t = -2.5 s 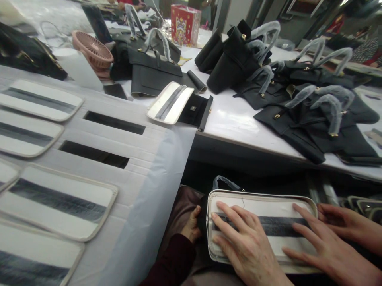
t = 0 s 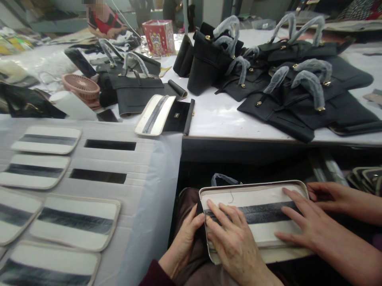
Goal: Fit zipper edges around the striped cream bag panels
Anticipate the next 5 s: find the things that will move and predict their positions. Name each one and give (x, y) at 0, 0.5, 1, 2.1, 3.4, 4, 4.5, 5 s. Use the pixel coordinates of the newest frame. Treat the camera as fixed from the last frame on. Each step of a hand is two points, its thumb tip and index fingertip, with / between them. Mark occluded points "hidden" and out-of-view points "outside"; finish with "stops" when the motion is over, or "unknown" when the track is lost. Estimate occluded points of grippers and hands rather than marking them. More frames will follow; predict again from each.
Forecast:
black handbag with striped cream panel: (254, 218) (249, 215) (248, 214) (255, 219) (253, 214) (248, 219) (248, 220) (259, 227)
left hand: (204, 215)/(206, 199) (204, 210)/(196, 198) unknown
right hand: (213, 229)/(204, 219) (212, 228)/(209, 211) (212, 231)/(211, 208) (221, 239)/(212, 204) (258, 230)/(262, 211) (292, 244)/(300, 239) (294, 213)/(286, 209) (264, 253)/(251, 245)

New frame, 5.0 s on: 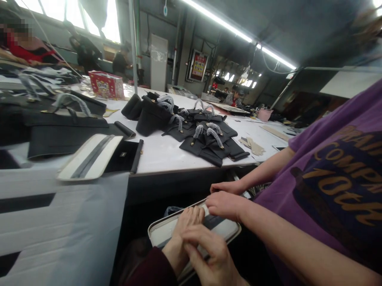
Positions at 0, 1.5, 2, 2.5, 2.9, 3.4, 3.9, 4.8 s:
black handbag with striped cream panel: (194, 234) (197, 221) (198, 217) (199, 217) (195, 220) (196, 232) (194, 230) (190, 232)
left hand: (197, 219)/(205, 216) (206, 210)/(208, 205) (209, 212)/(209, 206) (209, 214)/(210, 208) (209, 212)/(211, 206) (205, 219)/(205, 218) (174, 216)/(178, 211) (174, 219)/(175, 220)

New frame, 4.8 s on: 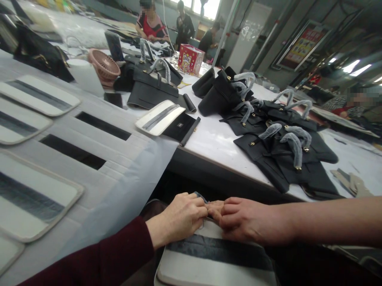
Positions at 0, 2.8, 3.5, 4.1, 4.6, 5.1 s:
black handbag with striped cream panel: (216, 249) (215, 260) (217, 265) (216, 259) (210, 256) (210, 260)
right hand: (233, 242)/(234, 240) (224, 273)/(228, 261) (226, 230)/(229, 232) (236, 233)/(232, 217) outside unknown

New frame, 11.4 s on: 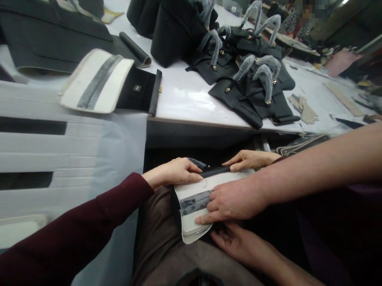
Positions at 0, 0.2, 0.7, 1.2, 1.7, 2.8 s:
black handbag with striped cream panel: (212, 197) (213, 198) (213, 200) (215, 197) (214, 190) (220, 213)
left hand: (201, 180)/(203, 175) (204, 179)/(206, 171) (201, 177)/(201, 176) (197, 179)/(198, 176) (196, 178)/(197, 175) (174, 199)/(171, 186)
right hand: (216, 231)/(201, 228) (217, 232)/(205, 218) (231, 163)/(225, 157) (225, 215)/(199, 217) (213, 209)/(202, 216) (217, 224)/(187, 228)

